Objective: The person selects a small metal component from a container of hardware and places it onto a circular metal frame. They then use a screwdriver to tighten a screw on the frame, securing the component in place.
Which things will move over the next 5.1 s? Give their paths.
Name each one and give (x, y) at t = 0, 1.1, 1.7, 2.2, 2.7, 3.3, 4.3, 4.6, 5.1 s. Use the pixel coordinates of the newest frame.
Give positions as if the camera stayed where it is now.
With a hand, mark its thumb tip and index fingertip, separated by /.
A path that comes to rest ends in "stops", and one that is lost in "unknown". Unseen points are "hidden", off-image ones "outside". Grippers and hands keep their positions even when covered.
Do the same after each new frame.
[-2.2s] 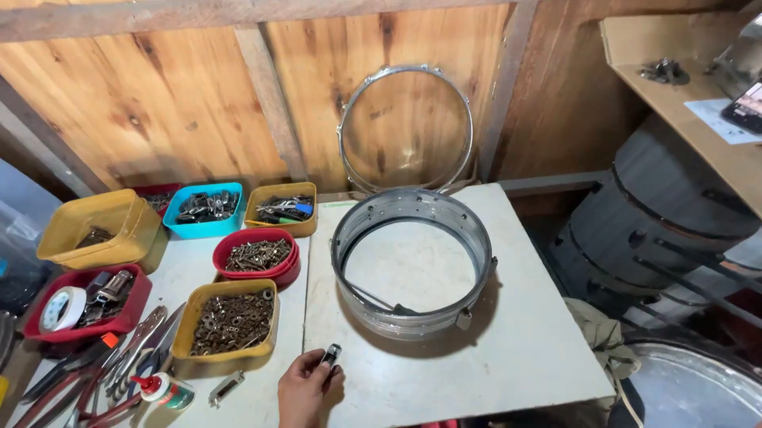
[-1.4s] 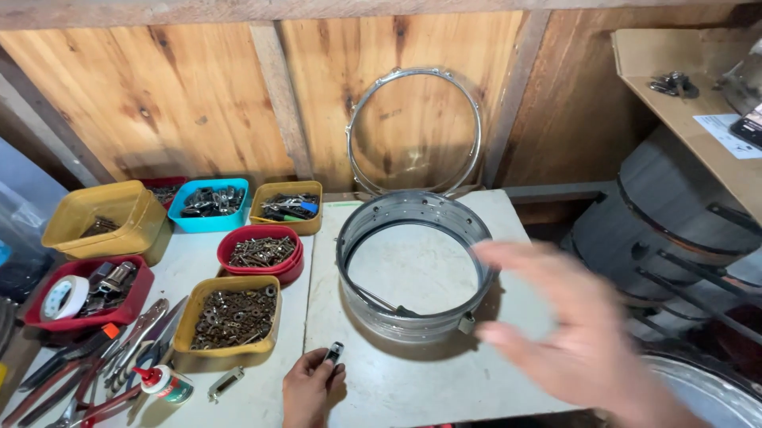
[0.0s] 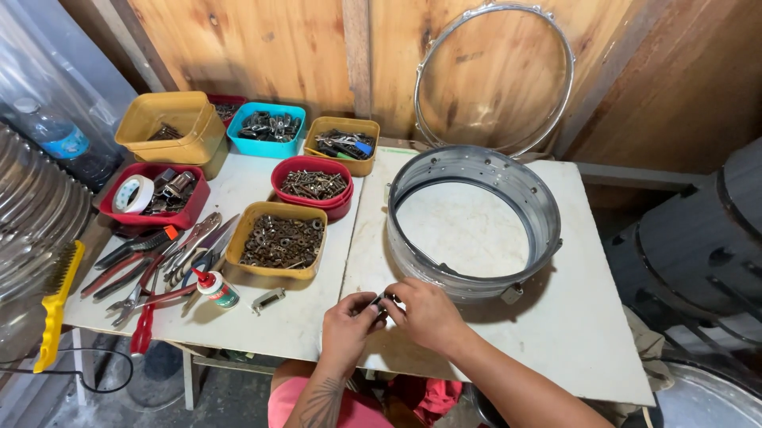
chrome drum lug: (381, 303) (375, 308) (373, 297) (381, 299) (378, 283) (357, 267) stops
small glue bottle with red nozzle: (217, 289) (217, 289) (217, 289) (217, 289) (217, 289) (217, 289) (341, 274) stops
left hand: (376, 307)/(378, 298) (368, 300)/(380, 313) (371, 295)/(371, 285) (324, 303)/(317, 296) (383, 295)/(372, 284) (266, 285)/(224, 278) (344, 290)/(332, 265) (340, 288)/(333, 263) (338, 288)/(334, 264)
right hand: (384, 302)/(388, 295) (378, 292)/(374, 289) (381, 306)/(378, 301) (442, 242)/(441, 234) stops

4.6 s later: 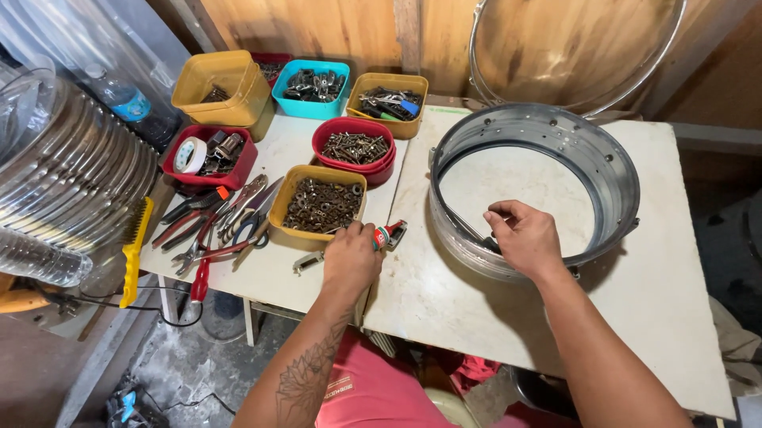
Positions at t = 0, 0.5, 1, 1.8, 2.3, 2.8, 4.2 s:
small glue bottle with red nozzle: (379, 239) (379, 238) (379, 238) (366, 250) (365, 258) (366, 257) (258, 243)
left hand: (376, 255)/(371, 230) (375, 256)/(372, 231) (376, 254)/(372, 230) (368, 266)/(359, 240) (365, 275)/(358, 249) (364, 275)/(360, 250) (305, 261)/(287, 248)

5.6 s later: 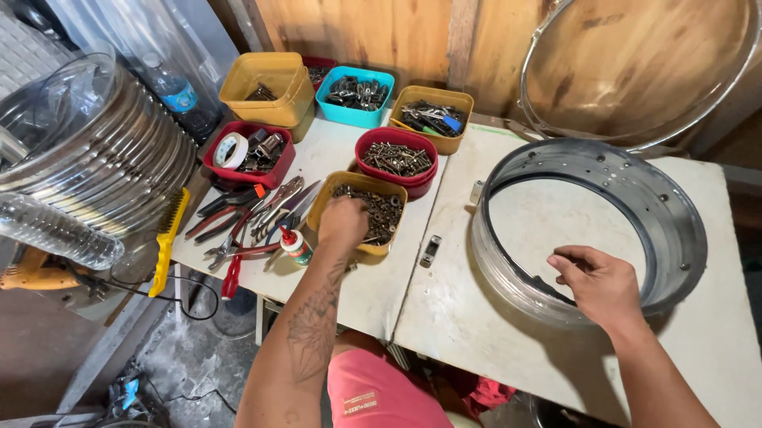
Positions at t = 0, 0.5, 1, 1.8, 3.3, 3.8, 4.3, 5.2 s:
left hand: (365, 214)/(370, 214) (350, 209)/(355, 207) (387, 224)/(386, 205) (355, 211)/(375, 197) (341, 200)/(354, 194) (346, 205)/(364, 192) (356, 207)/(373, 190) (347, 207)/(355, 202)

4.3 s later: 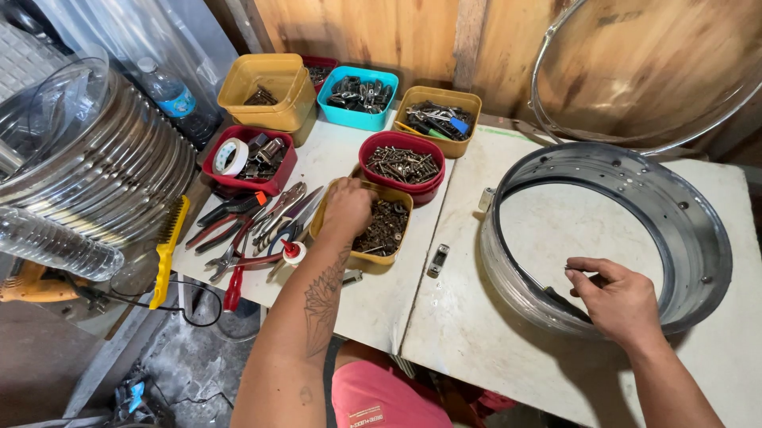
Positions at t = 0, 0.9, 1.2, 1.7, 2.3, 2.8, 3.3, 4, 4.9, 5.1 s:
left hand: (361, 216)/(378, 197) (352, 215)/(360, 209) (352, 215)/(369, 204) (372, 226)/(374, 211) (362, 214)/(385, 207) (338, 202)/(341, 207) (360, 221)/(360, 219) (357, 231)/(380, 225) (356, 229)/(371, 227) (349, 223)/(356, 223)

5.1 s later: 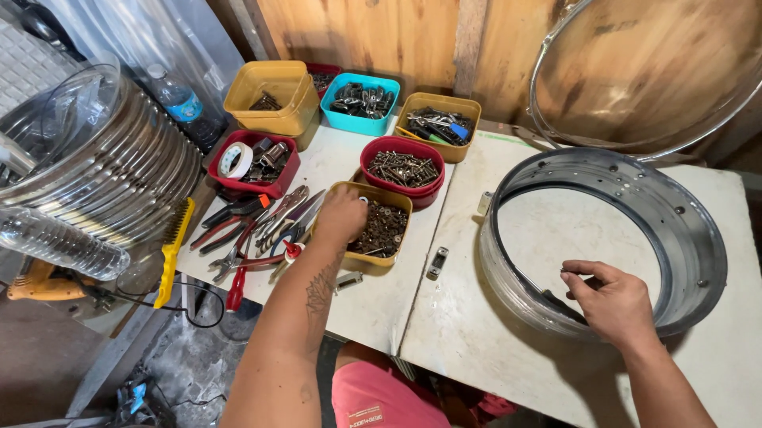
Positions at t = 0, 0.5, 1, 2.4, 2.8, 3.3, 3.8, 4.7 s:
left hand: (351, 225)/(357, 225) (357, 235)/(392, 217) (348, 223)/(350, 215) (376, 218)/(382, 213) (371, 209)/(377, 206) (379, 217)/(384, 213) stops

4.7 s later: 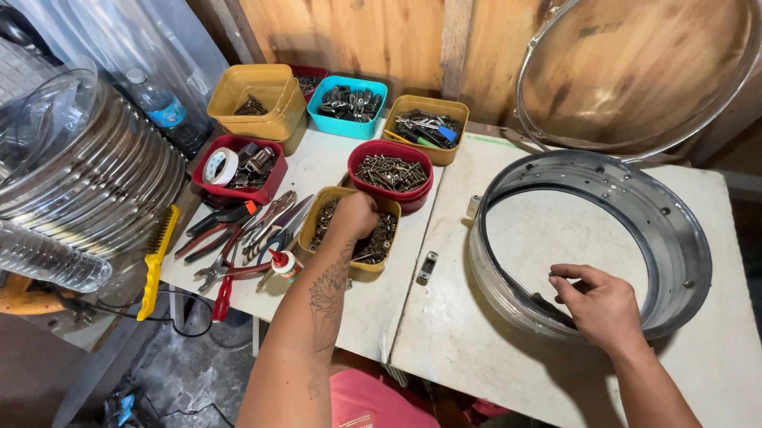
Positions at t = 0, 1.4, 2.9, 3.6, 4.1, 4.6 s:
small metal screws: (551, 275) (550, 274) (523, 282) (526, 279) (525, 279) (516, 291)
small metal washers: hidden (370, 208) (524, 280) (529, 280) (527, 284) (521, 298)
left hand: (371, 219)/(375, 216) (372, 202)/(369, 205) (520, 275)/(519, 274) (526, 276)/(527, 277) (525, 287)/(527, 282) (516, 292)/(524, 288)
right hand: (553, 280)/(550, 276) (553, 279)/(549, 275) (523, 285)/(526, 276) (524, 283)/(526, 274) (528, 285)/(532, 270) (524, 289)/(523, 272)

